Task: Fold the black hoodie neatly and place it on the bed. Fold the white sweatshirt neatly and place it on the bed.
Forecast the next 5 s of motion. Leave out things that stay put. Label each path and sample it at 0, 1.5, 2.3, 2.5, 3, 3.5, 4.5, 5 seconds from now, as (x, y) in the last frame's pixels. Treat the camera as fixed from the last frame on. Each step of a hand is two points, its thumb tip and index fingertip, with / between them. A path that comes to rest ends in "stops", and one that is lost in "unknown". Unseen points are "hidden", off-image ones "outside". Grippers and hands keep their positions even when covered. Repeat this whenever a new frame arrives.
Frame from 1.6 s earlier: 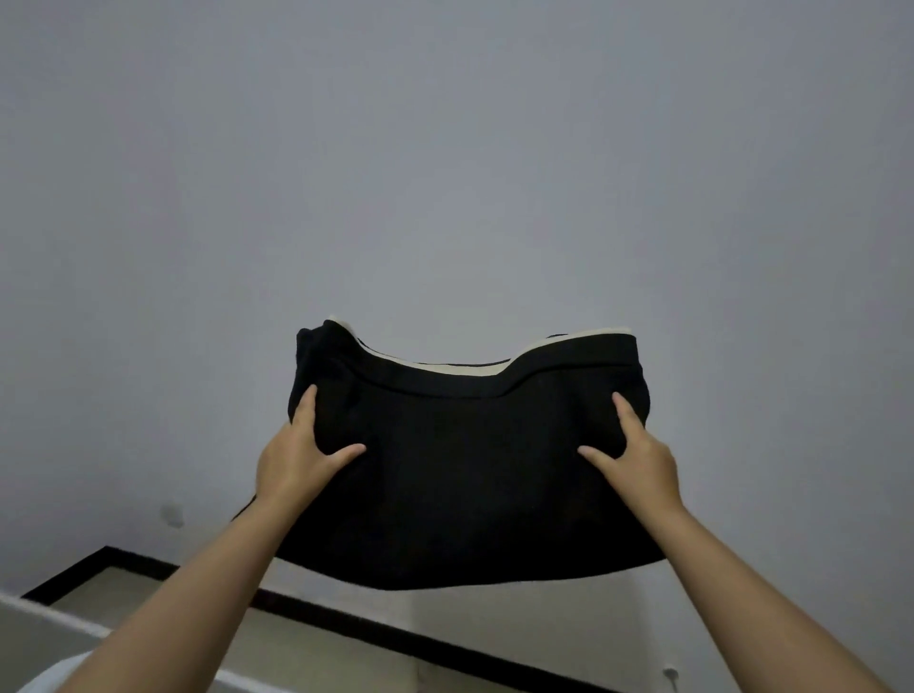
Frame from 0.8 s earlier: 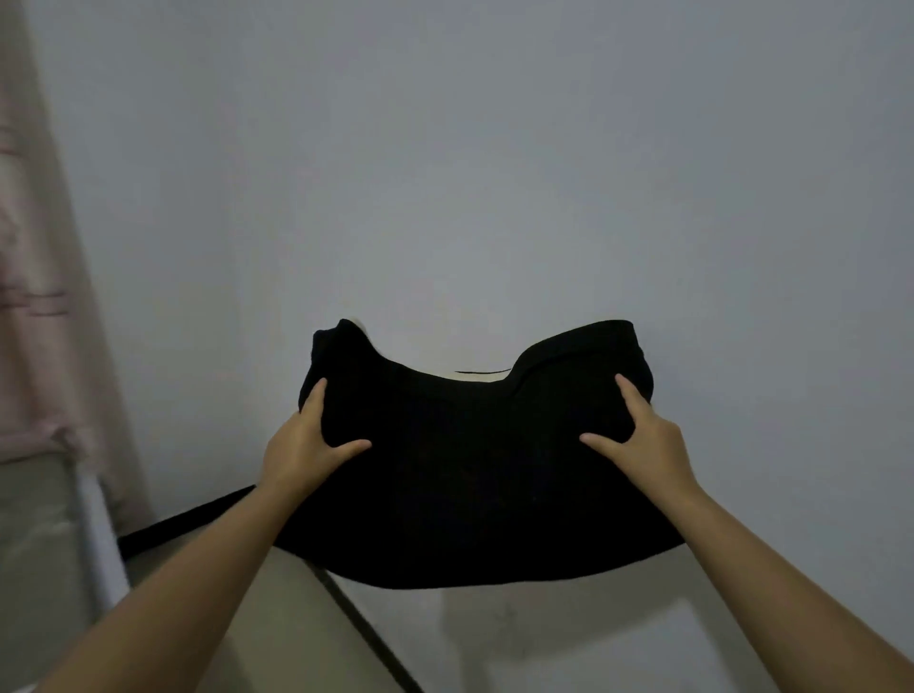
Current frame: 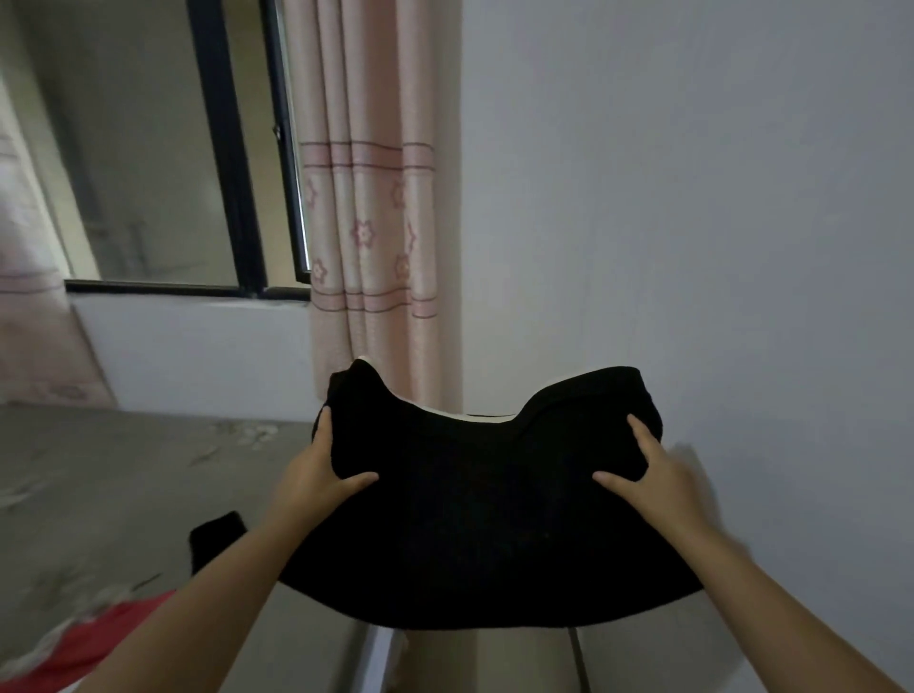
black hoodie with white trim: (486, 514) (326, 410) stops
left hand: (377, 473)/(324, 399) (283, 417)/(275, 401) (230, 446)/(205, 447) (216, 500)/(185, 507) outside outside outside outside
right hand: (590, 477)/(625, 414) (368, 437)/(386, 426) (272, 429)/(260, 418) (244, 462)/(219, 451) (191, 615)/(148, 604) outside outside outside

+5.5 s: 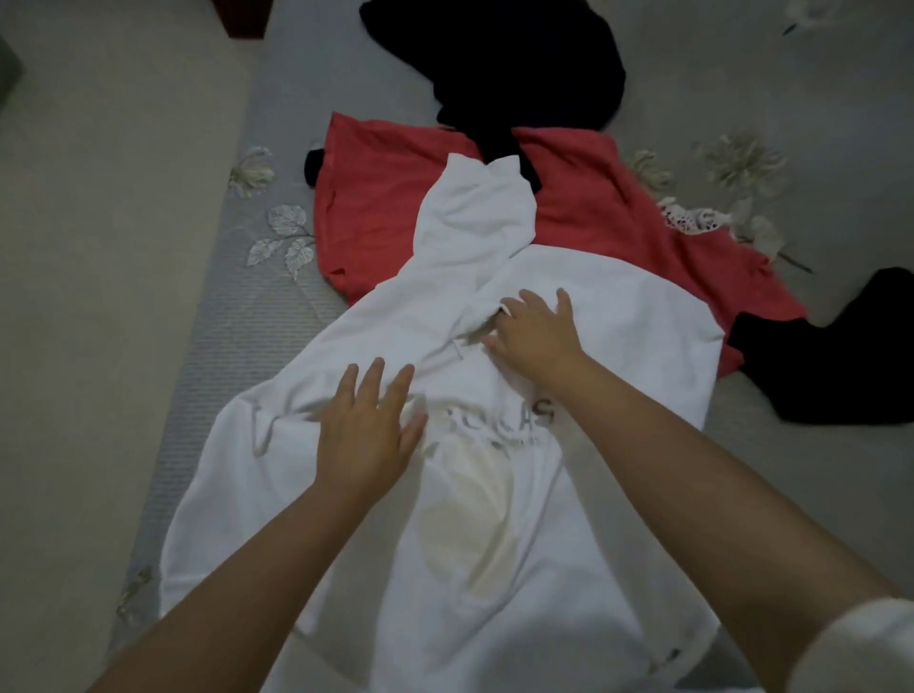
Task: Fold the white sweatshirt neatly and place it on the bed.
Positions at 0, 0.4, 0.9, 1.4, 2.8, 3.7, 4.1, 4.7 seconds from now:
white sweatshirt: (464, 457) (504, 449) (506, 475) (497, 482) (531, 456) (540, 441) (597, 368) hidden
left hand: (423, 412)/(400, 379) (550, 339)/(532, 294) (542, 440)/(552, 432) (470, 401)/(480, 370) (502, 329)/(497, 307) (504, 320)/(505, 292) (415, 78)/outside unknown
right hand: (483, 331)/(490, 314) (853, 313)/(870, 329) (600, 384)/(602, 339) (673, 364)/(655, 338) (708, 341)/(693, 313) (730, 349)/(709, 318) outside/(865, 153) unknown

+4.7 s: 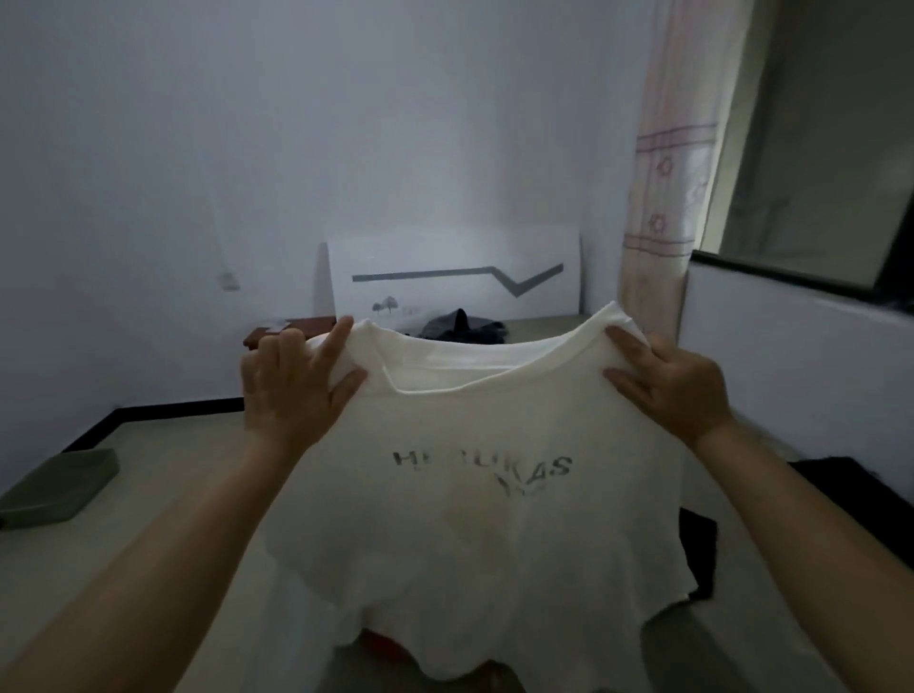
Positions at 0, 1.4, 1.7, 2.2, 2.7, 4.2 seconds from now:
white sweatshirt: (478, 514) (475, 553) (459, 528) (472, 612) (488, 599) (589, 546)
left hand: (366, 349)/(337, 324) (416, 460)/(393, 462) (404, 441)/(389, 425) (510, 530)/(500, 521) (519, 540)/(502, 551) (687, 560)/(658, 549)
right hand: (610, 354)/(610, 330) (529, 482)/(525, 456) (501, 438)/(502, 414) (592, 558)/(618, 552) (647, 491)/(659, 486) (803, 606)/(845, 606)

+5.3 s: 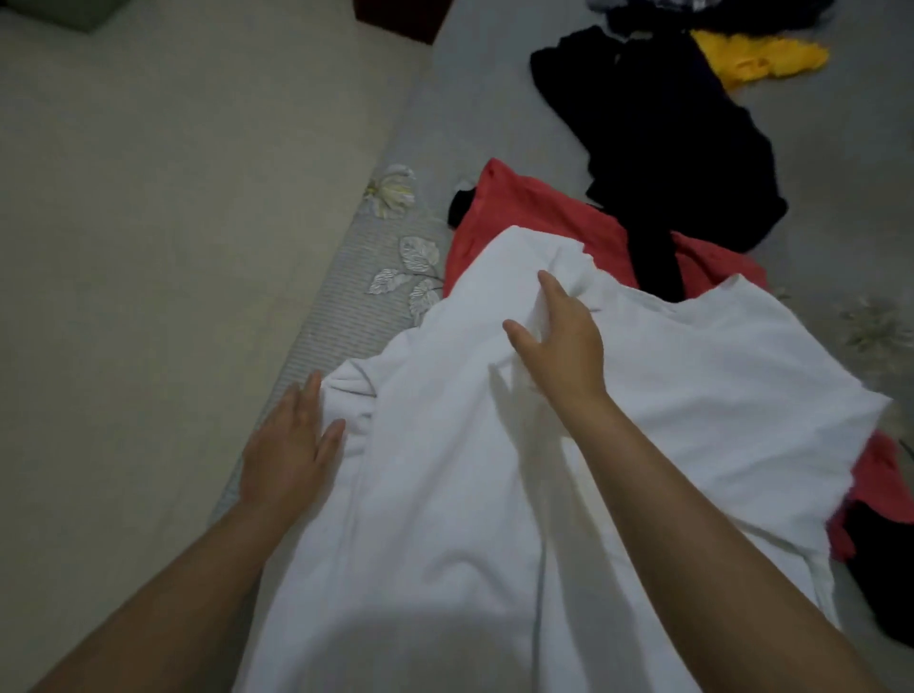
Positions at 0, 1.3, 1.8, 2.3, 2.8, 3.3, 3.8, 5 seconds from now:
white sweatshirt: (550, 500) (506, 479) (510, 440) (526, 460) (659, 469) (661, 516) (623, 482) (598, 470)
left hand: (344, 416)/(312, 373) (253, 399)/(192, 392) (260, 353)/(257, 350) (284, 388)/(236, 374) (584, 213)/(527, 118) (610, 447)/(573, 383) (509, 328)/(497, 289) (528, 415)/(561, 407)
right hand: (503, 320)/(540, 264) (454, 383)/(476, 357) (467, 378)/(484, 348) (464, 387)/(482, 358) (667, 413)/(676, 373) (776, 507)/(814, 475) (769, 443)/(799, 432) (782, 438)/(799, 414)

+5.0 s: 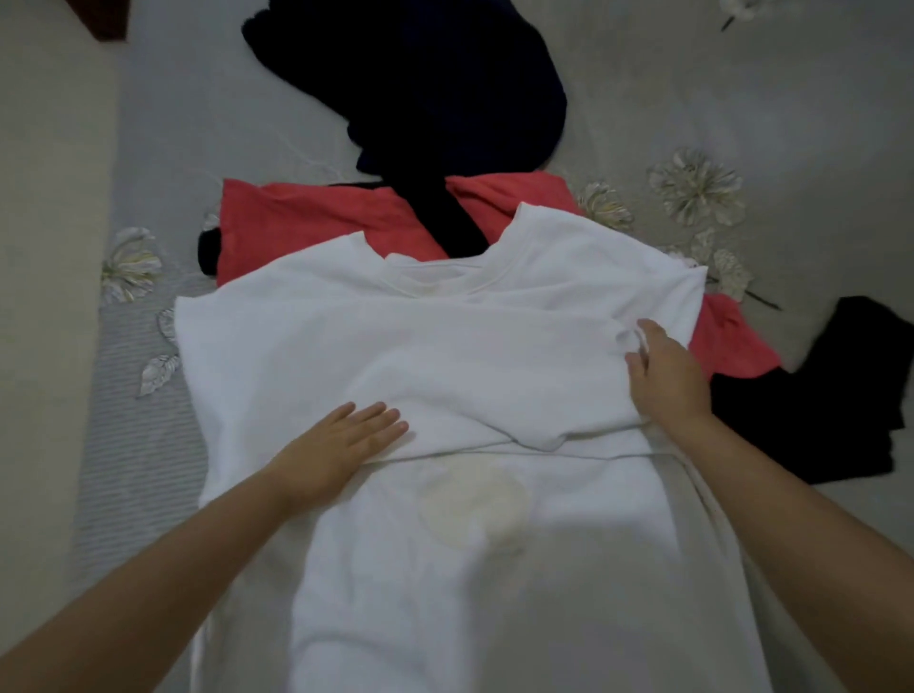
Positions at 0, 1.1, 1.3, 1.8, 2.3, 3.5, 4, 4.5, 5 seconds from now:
white sweatshirt: (457, 472) (465, 505) (459, 523) (493, 607) (500, 691) (501, 591) (456, 487) (485, 433) (463, 423)
left hand: (359, 453)/(396, 425) (383, 494)/(343, 454) (335, 628)/(292, 572) outside outside (176, 590)/(64, 531) (256, 359)/(187, 351) (224, 302)/(227, 306) (396, 420)/(366, 380)
right hand: (629, 355)/(641, 321) (684, 484)/(725, 452) (684, 608)/(751, 580) outside/(824, 662) outside (803, 503)/outside (654, 356)/(699, 336) (703, 270)/(700, 288) (631, 425)/(654, 398)

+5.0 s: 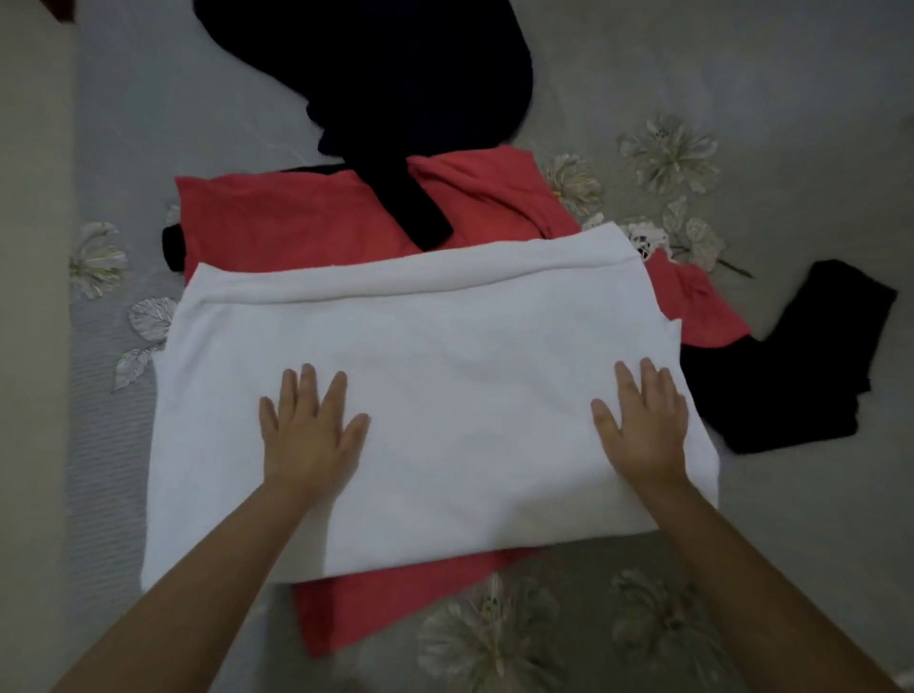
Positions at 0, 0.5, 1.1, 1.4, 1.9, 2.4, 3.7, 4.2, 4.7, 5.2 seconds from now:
white sweatshirt: (428, 407) (437, 423) (595, 522) (647, 507) (677, 527) (476, 577) (417, 528) (481, 620) (489, 612) (647, 678)
left hand: (362, 408)/(334, 369) (412, 541)/(374, 461) (750, 443)/(755, 397) (797, 467)/(806, 438) (858, 493)/(799, 431) (484, 560)/(481, 475) (331, 497)/(308, 431) (419, 483)/(403, 398) (448, 543)/(438, 423) (587, 582)/(589, 427)
right hand: (593, 404)/(618, 376) (651, 447)/(691, 449) (760, 578)/(817, 556) (796, 563)/(847, 557) (808, 556)/(806, 548) (478, 642)/(532, 598) (407, 634)/(497, 644) outside (549, 677)/(638, 657) outside

